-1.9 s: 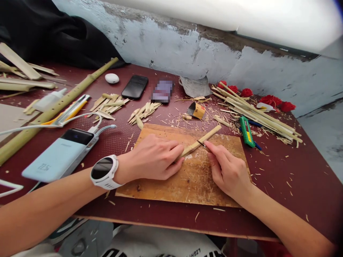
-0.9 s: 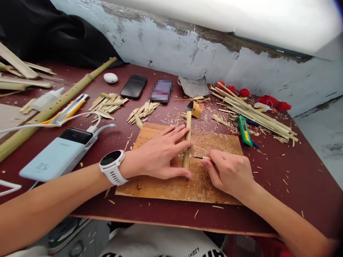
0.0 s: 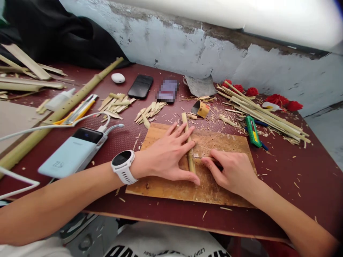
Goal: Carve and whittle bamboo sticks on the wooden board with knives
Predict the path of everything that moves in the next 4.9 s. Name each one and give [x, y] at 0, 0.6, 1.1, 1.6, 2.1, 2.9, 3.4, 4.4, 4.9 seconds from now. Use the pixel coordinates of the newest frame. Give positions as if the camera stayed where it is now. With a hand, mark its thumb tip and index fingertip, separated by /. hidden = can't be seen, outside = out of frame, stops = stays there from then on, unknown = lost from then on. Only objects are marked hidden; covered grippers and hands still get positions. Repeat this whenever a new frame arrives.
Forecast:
short bamboo stick: [189, 143] [189, 144] [188, 144] [188, 144] [188, 144] [185, 145] [194, 152] [187, 152] [180, 157]
wooden-handled carving knife: [206, 158] [204, 158] [200, 158] [199, 158] [218, 154] [253, 146] [258, 156] [245, 155] [221, 147]
left hand: [198, 185]/[197, 142] [198, 183]/[198, 140] [198, 182]/[198, 140] [197, 182]/[197, 140] [198, 180]/[196, 131] [185, 147]/[191, 147] [194, 155]/[187, 152] [191, 155]/[194, 152] [194, 154]/[190, 155]
right hand: [203, 159]/[212, 164] [201, 160]/[212, 166] [199, 159]/[209, 166] [199, 160]/[208, 162] [217, 158]/[212, 150] [256, 141]/[261, 131] [280, 144]/[271, 171] [272, 139]/[268, 161] [237, 133]/[237, 153]

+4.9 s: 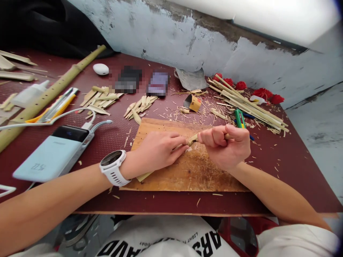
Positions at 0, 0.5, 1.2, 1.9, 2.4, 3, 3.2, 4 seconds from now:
short bamboo stick: [174, 151] [175, 153] [174, 154] [178, 147] [179, 144] [179, 144] [179, 144] [183, 139]
wooden-handled carving knife: [213, 138] [206, 145] [210, 149] [210, 152] [218, 147] [210, 157] [224, 162] [225, 148]
left hand: [188, 148]/[184, 148] [186, 148]/[185, 149] [187, 148]/[185, 150] [186, 146]/[184, 146] [185, 145]/[179, 145] [185, 145]/[178, 144] [185, 146]/[180, 144] [188, 159]/[191, 144]
right hand: [228, 125]/[227, 144] [218, 149]/[227, 158] [222, 148]/[230, 160] [222, 156]/[221, 170] [215, 144]/[215, 143] [266, 159]/[232, 174] [291, 181]/[247, 184] [256, 121]/[245, 153]

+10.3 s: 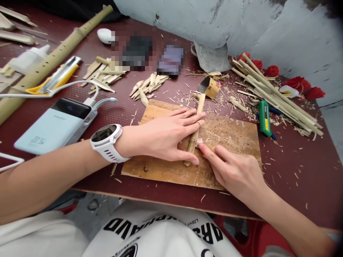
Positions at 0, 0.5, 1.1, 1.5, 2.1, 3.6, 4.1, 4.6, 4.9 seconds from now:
short bamboo stick: [196, 129] [196, 128] [196, 129] [192, 134] [193, 140] [187, 147] [187, 145] [189, 134] [200, 136]
wooden-handled carving knife: hidden hidden [205, 144] [224, 134] hidden hidden hidden [232, 134] [228, 138]
left hand: [198, 164]/[205, 124] [198, 165]/[206, 123] [194, 139]/[205, 128] [197, 138]/[186, 137] [198, 143]/[208, 136] [198, 143]/[204, 137] [199, 141]/[198, 134] [201, 133]/[200, 131] [209, 132]/[208, 133]
right hand: [212, 158]/[201, 144] [212, 156]/[200, 145] [215, 151]/[209, 140] [230, 145]/[225, 127] [224, 153]/[211, 136] [224, 161]/[208, 137] [219, 154]/[211, 134] [230, 139]/[229, 134] [229, 143]/[222, 145]

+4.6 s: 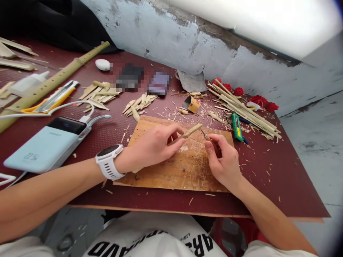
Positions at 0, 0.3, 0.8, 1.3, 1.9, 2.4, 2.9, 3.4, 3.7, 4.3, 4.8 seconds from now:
short bamboo stick: [175, 142] [183, 143] [185, 142] [187, 141] [184, 138] [184, 139] [184, 140] [178, 136] [176, 136] [173, 126] [172, 128]
wooden-handled carving knife: [208, 140] [206, 144] [205, 145] [208, 147] [205, 142] [215, 145] [214, 143] [195, 145] stops
green utility knife: [237, 127] [237, 127] [237, 127] [237, 127] [237, 127] [237, 127] [237, 127] [238, 125] [236, 120] [215, 128] [213, 132]
left hand: [184, 141]/[184, 139] [189, 139]/[189, 140] [190, 143]/[194, 140] [190, 143]/[193, 142] [189, 138]/[189, 139] [191, 144]/[190, 141] [192, 144]/[193, 143] [183, 140]/[181, 142] [183, 140]/[182, 141] [179, 129]/[176, 133] [180, 129]/[178, 134]
right hand: [206, 143]/[206, 140] [206, 147]/[202, 149] [205, 150]/[202, 155] [208, 151]/[203, 156] [207, 145]/[203, 151] [208, 151]/[210, 146] [211, 150]/[211, 141] [231, 125]/[235, 123] [236, 121]/[236, 123] [216, 141]/[212, 121] [212, 142]/[212, 130]

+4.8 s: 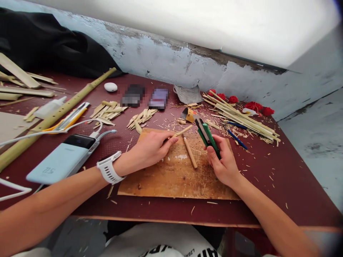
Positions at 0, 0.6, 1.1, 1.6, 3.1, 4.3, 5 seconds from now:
short bamboo stick: [171, 138] [175, 138] [180, 142] stops
green utility knife: [209, 139] [215, 142] [212, 156] [210, 156] [210, 156] [208, 153] [208, 153]
left hand: [178, 139]/[176, 143] [179, 141]/[175, 146] [183, 147]/[187, 145] [183, 152]/[192, 143] [185, 150]/[190, 144] [188, 148]/[192, 147] [186, 145]/[191, 145]
right hand: [208, 149]/[207, 137] [214, 153]/[209, 143] [208, 162]/[205, 150] [208, 163]/[206, 153] [207, 163]/[203, 153] [204, 159]/[201, 151] [204, 159]/[201, 152]

